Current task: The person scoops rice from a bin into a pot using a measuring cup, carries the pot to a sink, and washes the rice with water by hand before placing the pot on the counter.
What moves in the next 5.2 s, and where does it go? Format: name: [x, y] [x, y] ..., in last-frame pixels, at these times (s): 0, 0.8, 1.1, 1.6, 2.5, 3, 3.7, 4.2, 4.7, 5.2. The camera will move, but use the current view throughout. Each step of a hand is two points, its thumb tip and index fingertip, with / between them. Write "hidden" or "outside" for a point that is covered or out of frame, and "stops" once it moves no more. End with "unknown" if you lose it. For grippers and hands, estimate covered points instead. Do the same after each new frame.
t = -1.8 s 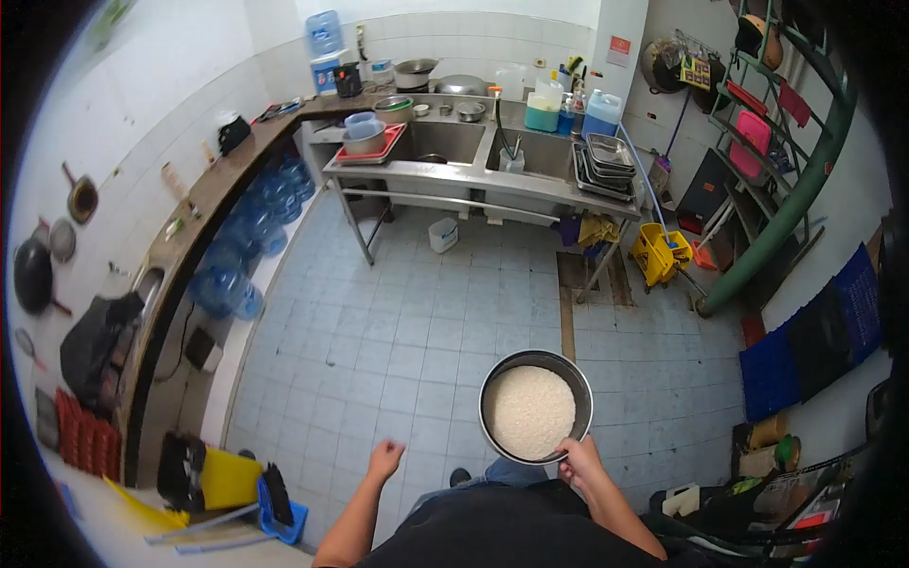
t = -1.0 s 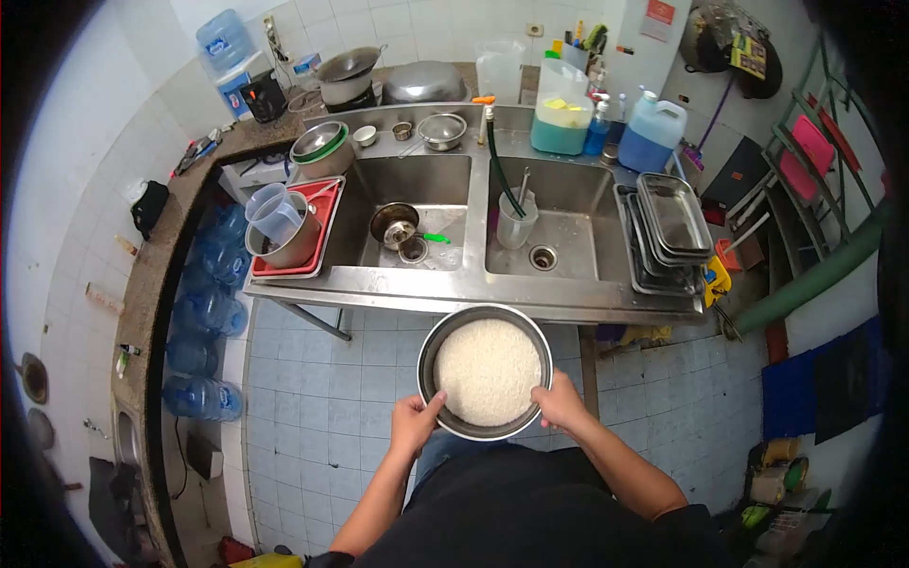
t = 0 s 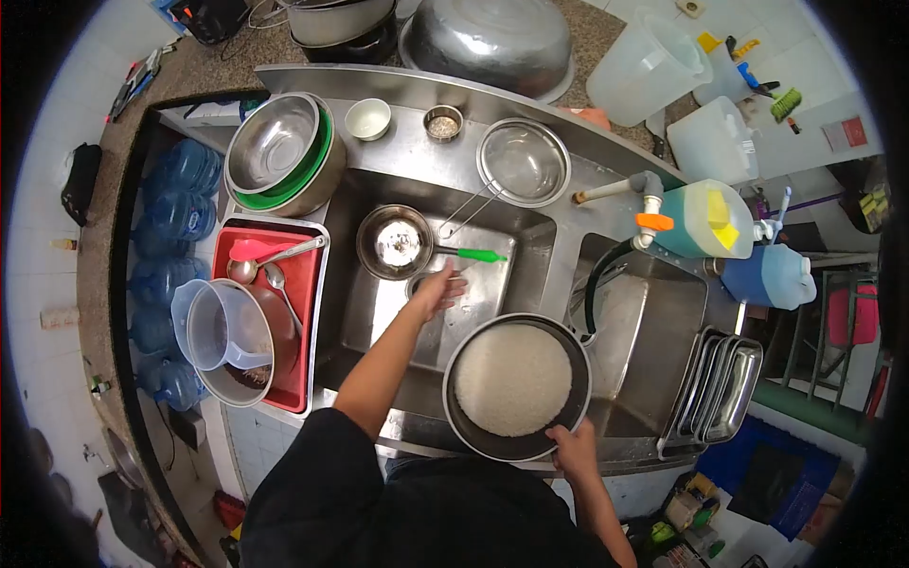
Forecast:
dark metal pot of rice: [517, 386] [447, 332] [450, 341] [450, 333] stops
dark green hose: [594, 280] [587, 282] [598, 310] [557, 273] [555, 261] [561, 263] [552, 264] [568, 277] stops
left hand: [449, 260]/[462, 274] [414, 332]/[415, 316] [419, 345]/[404, 330] [519, 316]/[507, 337] [482, 287]/[490, 301] [485, 302]/[489, 317] [470, 323]/[472, 328] [451, 311]/[441, 299] [450, 298]/[442, 299] [443, 306]/[429, 302]
right hand: [553, 431]/[555, 420] [583, 331]/[599, 311] [605, 379]/[598, 371] [640, 259]/[637, 273] [648, 256]/[664, 245] [595, 434]/[602, 420] [486, 425]/[487, 413] [443, 321]/[477, 308] [452, 302]/[472, 296] [450, 301]/[460, 300]

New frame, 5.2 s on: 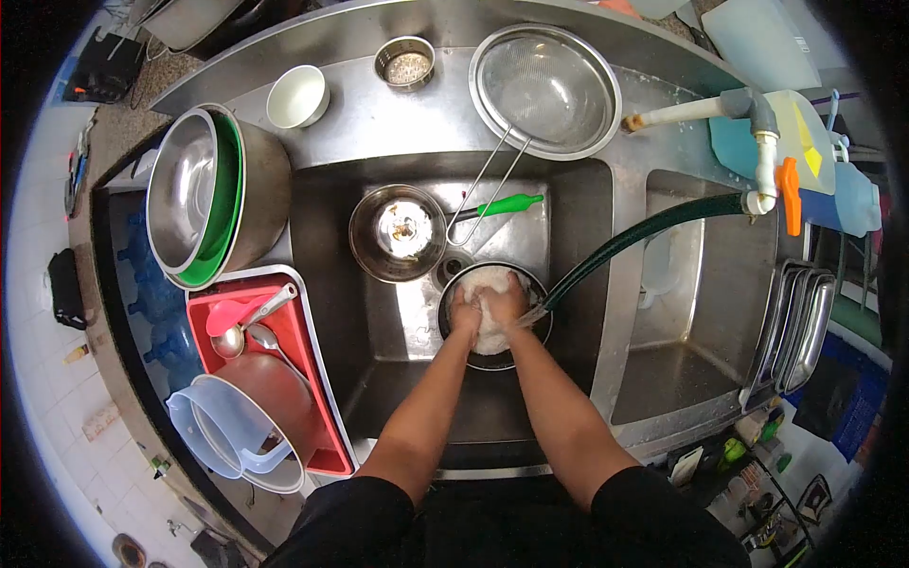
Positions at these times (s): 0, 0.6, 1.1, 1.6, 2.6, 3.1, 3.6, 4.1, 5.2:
left hand: [479, 289]/[460, 285] [488, 298]/[469, 278] [477, 306]/[464, 299] [477, 299]/[458, 289] [479, 295]/[451, 284] [479, 296]/[459, 288] [471, 286]/[460, 285] [469, 295]/[461, 294] [477, 292]/[495, 294]
right hand: [486, 284]/[498, 276] [488, 294]/[506, 288] [492, 301]/[507, 284] [485, 305]/[503, 280] [476, 305]/[488, 287] [487, 300]/[497, 288] [483, 289]/[486, 281] [484, 293]/[494, 286] [540, 319]/[542, 292]

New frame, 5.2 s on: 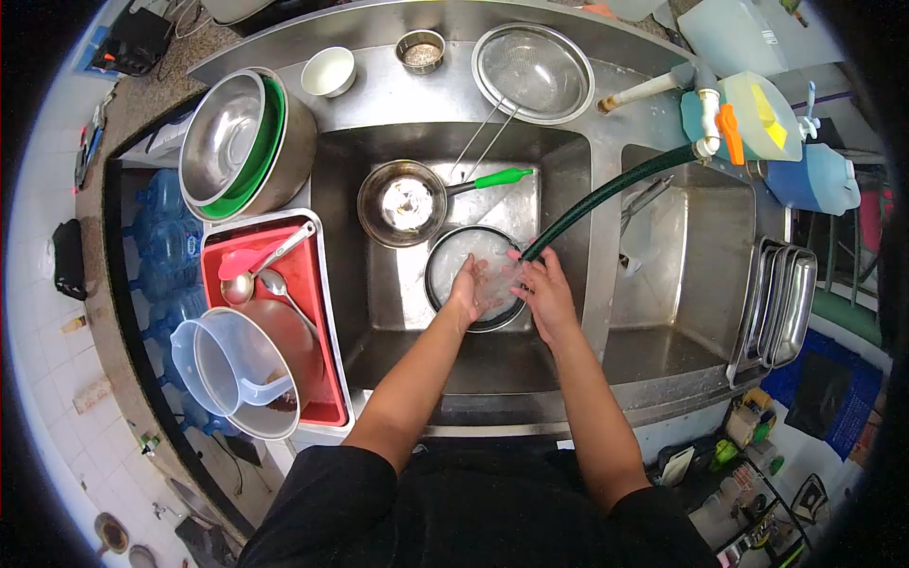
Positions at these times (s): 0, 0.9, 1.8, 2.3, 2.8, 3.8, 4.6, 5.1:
dark metal pot of rice: [477, 278] [477, 278] [443, 295] [441, 294] [445, 293] [459, 286] [482, 266] [482, 266]
dark green hose: [604, 192] [609, 195] [588, 166] [594, 165] [595, 167] [603, 168] [606, 181] [606, 181]
left hand: [472, 256]/[488, 263] [461, 278]/[443, 277] [402, 307]/[398, 309] [404, 310]/[397, 311] [411, 309]/[401, 312] [432, 304]/[416, 302] [479, 283]/[456, 260] [475, 245]/[462, 234]
right hand: [528, 266]/[530, 245] [527, 266]/[535, 255] [521, 204]/[529, 203] [527, 212]/[534, 211] [528, 212]/[536, 214] [529, 212]/[539, 215] [501, 263]/[524, 240] [487, 255]/[503, 244]

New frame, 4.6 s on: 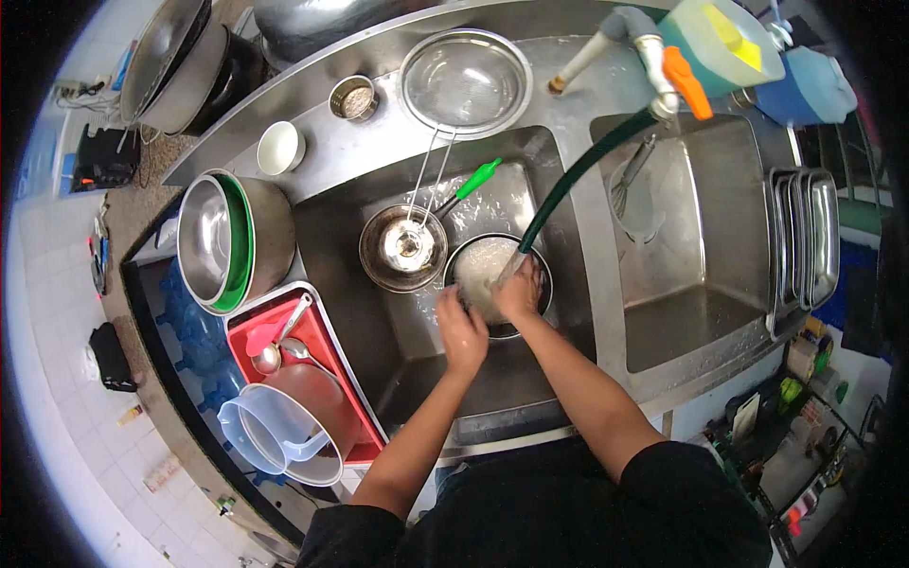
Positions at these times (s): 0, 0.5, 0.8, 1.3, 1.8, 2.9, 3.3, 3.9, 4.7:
left hand: [482, 304]/[455, 287] [477, 260]/[464, 252] [472, 257]/[454, 246] [478, 275]/[454, 253] [460, 274]/[449, 252] [477, 271]/[462, 273] [469, 251]/[457, 251] [478, 276]/[469, 277] [474, 265]/[467, 261]
right hand: [504, 274]/[521, 246] [492, 267]/[506, 251] [470, 252]/[487, 230] [488, 256]/[500, 241] [493, 267]/[502, 244] [487, 262]/[508, 252] [479, 238]/[484, 238] [483, 274]/[497, 268] [478, 243]/[486, 250]

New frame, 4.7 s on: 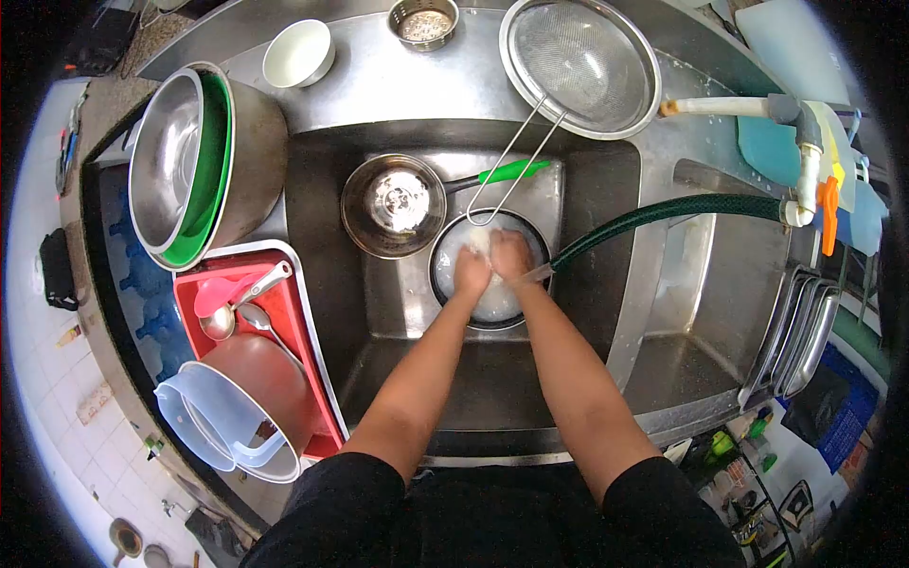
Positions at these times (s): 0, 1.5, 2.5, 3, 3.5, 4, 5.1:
dark metal pot of rice: [490, 268] [490, 268] [471, 304] [479, 306] [483, 299] [494, 294] [474, 276]
dark green hose: [660, 210] [660, 210] [652, 184] [650, 185] [649, 183] [647, 185] [654, 208]
left hand: [478, 255]/[470, 246] [502, 270]/[502, 286] [426, 325]/[422, 315] [438, 331]/[432, 324] [445, 325]/[436, 318] [462, 322]/[450, 309] [440, 310]/[434, 301]
right hand: [492, 233]/[497, 243] [526, 257]/[526, 256] [563, 206]/[574, 208] [568, 208]/[578, 210] [567, 209]/[578, 209] [568, 210]/[579, 210] [546, 251]/[545, 251]

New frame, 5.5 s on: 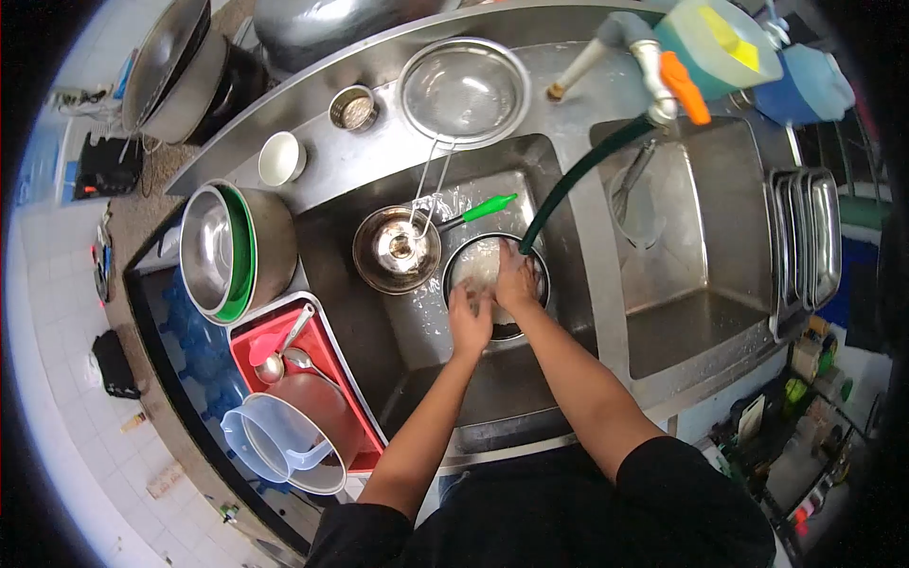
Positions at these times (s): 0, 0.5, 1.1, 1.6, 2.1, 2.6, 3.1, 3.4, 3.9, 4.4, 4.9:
left hand: [492, 297]/[471, 282] [476, 250]/[476, 256] [466, 263]/[453, 249] [467, 279]/[448, 277] [469, 273]/[454, 272] [475, 270]/[470, 278] [470, 277]/[469, 283] [467, 263]/[454, 258] [474, 264]/[466, 276] [477, 285]/[478, 291] [464, 276]/[465, 271]
right hand: [497, 279]/[507, 242] [480, 265]/[498, 251] [477, 266]/[484, 250] [471, 287]/[496, 259] [473, 274]/[495, 248] [484, 282]/[494, 271] [479, 278]/[491, 271] [476, 267]/[490, 252] [477, 269]/[490, 259] [485, 272]/[492, 277] [473, 264]/[489, 253]

